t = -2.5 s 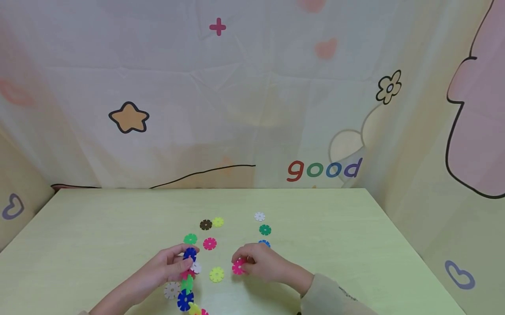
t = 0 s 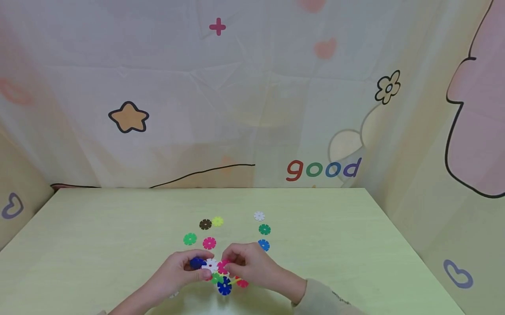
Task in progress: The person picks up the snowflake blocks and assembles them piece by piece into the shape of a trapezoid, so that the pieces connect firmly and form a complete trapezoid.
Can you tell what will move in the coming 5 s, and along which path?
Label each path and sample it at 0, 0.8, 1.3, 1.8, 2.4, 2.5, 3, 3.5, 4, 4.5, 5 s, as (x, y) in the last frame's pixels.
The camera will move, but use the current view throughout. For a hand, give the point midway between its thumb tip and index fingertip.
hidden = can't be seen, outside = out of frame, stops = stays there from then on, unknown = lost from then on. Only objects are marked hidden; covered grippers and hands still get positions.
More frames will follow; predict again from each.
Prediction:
multicolored snowflake block chain: (222, 283) (221, 286) (216, 294) (216, 296) (222, 280) (223, 280) (223, 286) (220, 291) (218, 288) (224, 285) (222, 281)
pink snowflake block: (223, 267) (221, 268) (219, 271) (218, 272) (219, 265) (220, 265) (219, 270) (217, 268) (213, 267) (223, 259) (229, 259)
white snowflake block: (211, 265) (210, 267) (209, 269) (209, 271) (207, 267) (208, 268) (207, 272) (206, 270) (203, 268) (211, 262) (219, 256)
left hand: (220, 257) (220, 259) (220, 262) (221, 262) (222, 260) (222, 262) (220, 265) (217, 263) (215, 261) (223, 256) (219, 239)
right hand: (228, 259) (225, 260) (224, 263) (223, 264) (225, 259) (226, 259) (246, 246) (245, 269) (241, 269) (223, 256) (227, 252)

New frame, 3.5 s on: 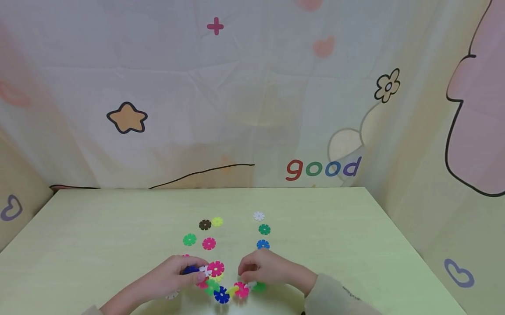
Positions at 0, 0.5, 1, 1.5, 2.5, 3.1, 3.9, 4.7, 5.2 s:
multicolored snowflake block chain: (219, 291) (217, 289) (224, 286) (221, 282) (213, 285) (207, 290) (204, 291) (199, 293) (211, 289)
pink snowflake block: (216, 269) (213, 267) (223, 260) (229, 259) (227, 267) (226, 274) (223, 278) (221, 287) (232, 288)
white snowflake block: (205, 270) (202, 269) (210, 263) (218, 257) (217, 258) (217, 263) (215, 264) (219, 273) (231, 272)
left hand: (216, 263) (214, 262) (222, 256) (219, 239) (219, 240) (220, 245) (222, 245) (230, 250) (233, 252)
right hand: (244, 270) (241, 269) (222, 257) (227, 253) (226, 257) (225, 261) (223, 262) (228, 249) (236, 248)

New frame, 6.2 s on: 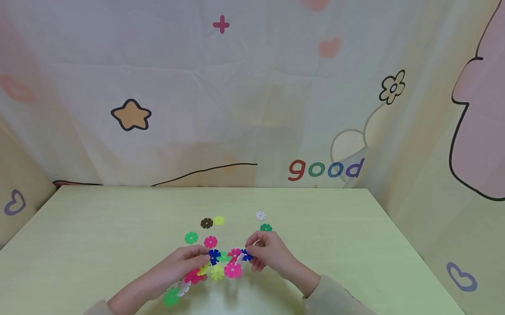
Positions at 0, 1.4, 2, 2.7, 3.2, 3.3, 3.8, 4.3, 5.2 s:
multicolored snowflake block chain: (215, 258) (211, 259) (210, 261) (208, 263) (205, 262) (206, 262) (199, 286) (203, 276) (225, 288)
pink snowflake block: (233, 270) (225, 274) (223, 278) (221, 279) (219, 275) (219, 273) (216, 285) (225, 266) (234, 274)
white snowflake block: (240, 260) (234, 271) (233, 273) (232, 273) (229, 269) (228, 267) (224, 274) (221, 254) (224, 262)
left hand: (219, 249) (217, 252) (219, 253) (222, 250) (220, 249) (219, 248) (229, 264) (222, 251) (225, 250)
right hand: (249, 242) (241, 267) (240, 268) (239, 265) (240, 264) (240, 263) (236, 263) (233, 252) (230, 260)

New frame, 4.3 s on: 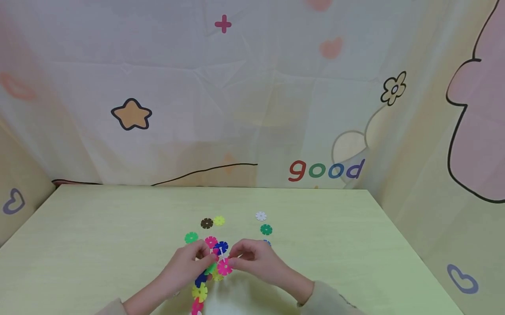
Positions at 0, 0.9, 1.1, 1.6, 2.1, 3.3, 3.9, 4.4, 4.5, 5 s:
multicolored snowflake block chain: (204, 277) (225, 289) (227, 290) (217, 295) (208, 306) (193, 292) (190, 288) (187, 285) (185, 287) (182, 293)
pink snowflake block: (225, 267) (234, 275) (237, 275) (257, 257) (254, 262) (252, 261) (248, 261) (246, 259) (242, 266) (239, 259)
white snowflake block: (222, 255) (225, 263) (226, 263) (246, 261) (242, 268) (238, 267) (231, 267) (232, 262) (231, 265) (230, 260)
left hand: (222, 252) (226, 251) (227, 250) (231, 251) (236, 266) (239, 259) (230, 254) (240, 253) (240, 256) (238, 259)
right hand: (233, 252) (230, 261) (233, 260) (248, 255) (245, 260) (241, 261) (237, 259) (236, 254) (238, 249) (245, 249)

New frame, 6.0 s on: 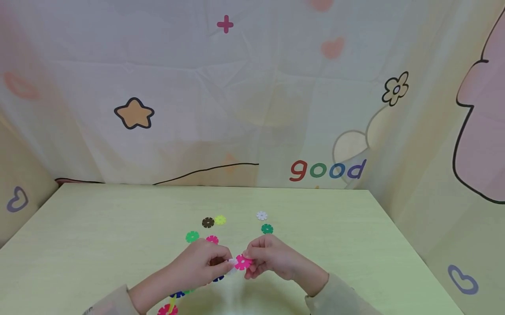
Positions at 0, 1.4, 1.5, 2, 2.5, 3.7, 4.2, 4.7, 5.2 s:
multicolored snowflake block chain: (181, 293) (168, 295) (157, 293) (191, 295) (202, 298) (215, 302) (211, 303) (219, 303) (226, 303)
pink snowflake block: (244, 262) (268, 240) (269, 239) (249, 253) (236, 257) (230, 262) stops
white snowflake block: (233, 262) (217, 264) (206, 261) (220, 248) (223, 250) (222, 254) (221, 253) (219, 256) (218, 257)
left hand: (238, 263) (225, 260) (218, 257) (227, 244) (229, 242) (227, 245) (226, 246) (227, 245) (235, 255)

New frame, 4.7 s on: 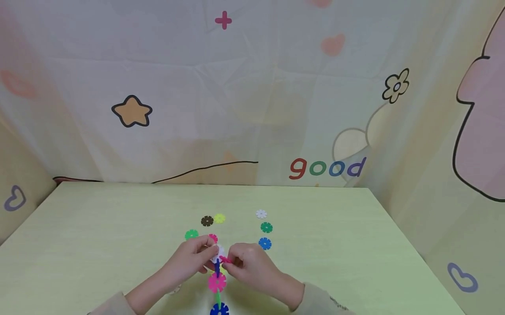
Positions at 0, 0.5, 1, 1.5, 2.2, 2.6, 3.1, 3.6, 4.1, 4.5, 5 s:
multicolored snowflake block chain: (219, 302) (226, 302) (224, 301) (222, 301) (222, 301) (224, 297) (228, 291) (234, 289) (238, 289) (238, 291) (232, 295)
white snowflake block: (219, 255) (217, 256) (212, 255) (207, 254) (209, 254) (208, 251) (207, 247) (210, 246) (212, 250) (212, 254) (209, 252)
light blue snowflake block: (265, 243) (265, 243) (265, 243) (265, 243) (265, 243) (265, 247) (248, 248) (237, 252) (235, 253) (235, 254) (232, 258)
left hand: (226, 244) (234, 253) (230, 255) (226, 253) (227, 249) (226, 244) (227, 238) (228, 239) (228, 237) (227, 235) (230, 241)
right hand: (230, 259) (232, 260) (235, 261) (262, 240) (267, 240) (267, 239) (251, 239) (242, 243) (240, 243) (239, 245) (236, 247)

